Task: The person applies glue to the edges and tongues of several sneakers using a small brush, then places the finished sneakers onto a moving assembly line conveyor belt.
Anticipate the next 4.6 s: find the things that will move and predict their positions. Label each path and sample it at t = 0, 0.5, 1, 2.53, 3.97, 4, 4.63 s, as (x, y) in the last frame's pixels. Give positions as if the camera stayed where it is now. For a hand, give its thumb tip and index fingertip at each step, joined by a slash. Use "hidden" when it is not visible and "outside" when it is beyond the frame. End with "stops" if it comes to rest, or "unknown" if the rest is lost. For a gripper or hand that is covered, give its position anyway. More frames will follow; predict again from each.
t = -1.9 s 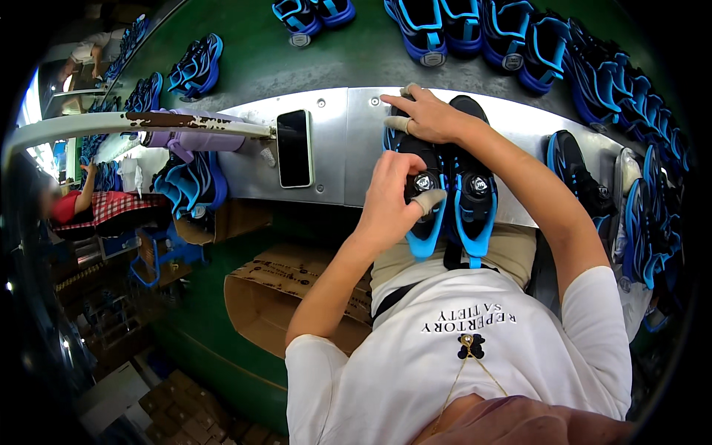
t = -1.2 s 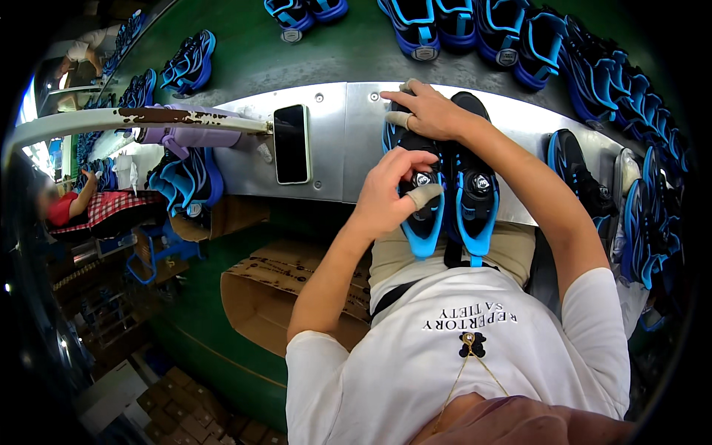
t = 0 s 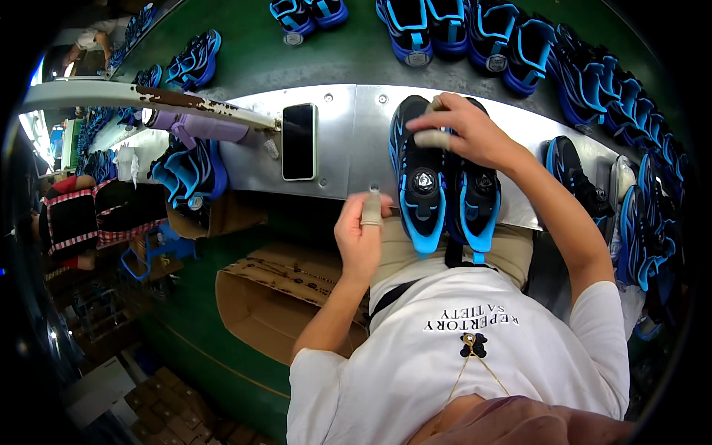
black and blue sneaker with toe sticker: hidden hidden hidden hidden (463, 44) (466, 72) (434, 172)
black and blue sneaker: hidden hidden hidden hidden (531, 12) (527, 43) (487, 152)
left hand: (392, 200)/(397, 194) (422, 206)/(434, 202) (428, 184)/(416, 171) (465, 261)/(482, 222) (369, 99)/(366, 71) (383, 118)/(373, 85) (434, 177)/(441, 143)
right hand: (423, 144)/(410, 127) (427, 183)/(424, 160) (437, 197)/(420, 157) (496, 191)/(484, 166) (519, 105)/(529, 84) (509, 144)/(522, 118) (495, 153)/(483, 118)

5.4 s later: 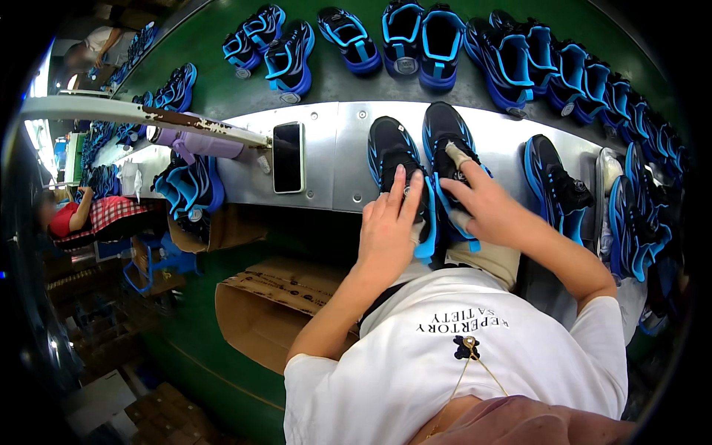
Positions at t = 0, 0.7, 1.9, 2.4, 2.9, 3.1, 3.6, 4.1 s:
left hand: (415, 216)/(422, 187) (420, 203)/(420, 185) (417, 200)/(414, 170) (417, 205)/(420, 180) (420, 199)/(413, 175) (423, 204)/(417, 177) (451, 221)/(458, 214) (469, 203)/(472, 206)
right hand: (456, 205)/(446, 181) (462, 190)/(464, 170) (467, 195)/(461, 170) (469, 199)/(463, 172) (467, 195)/(465, 169) (464, 199)/(462, 173) (461, 153)/(460, 140) (443, 134)/(437, 129)

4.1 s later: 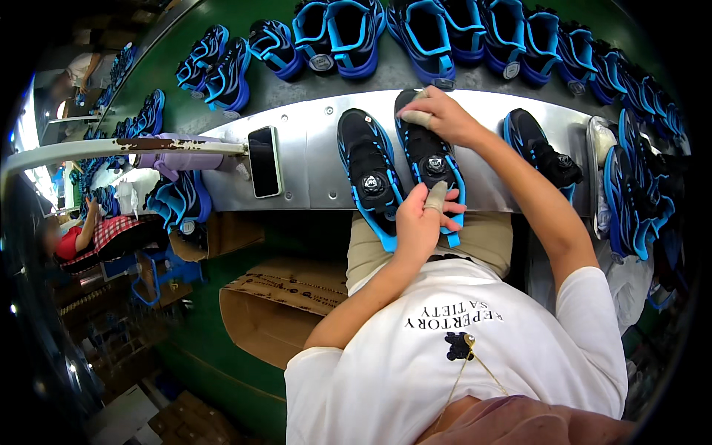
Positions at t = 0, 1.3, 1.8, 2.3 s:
left hand: (439, 189)/(445, 192) (388, 193)/(380, 167) (369, 196)/(364, 178) (372, 213)/(388, 209)
right hand: (407, 121)/(401, 117) (405, 145)/(396, 130) (392, 166)/(376, 151) (382, 186)/(374, 160)

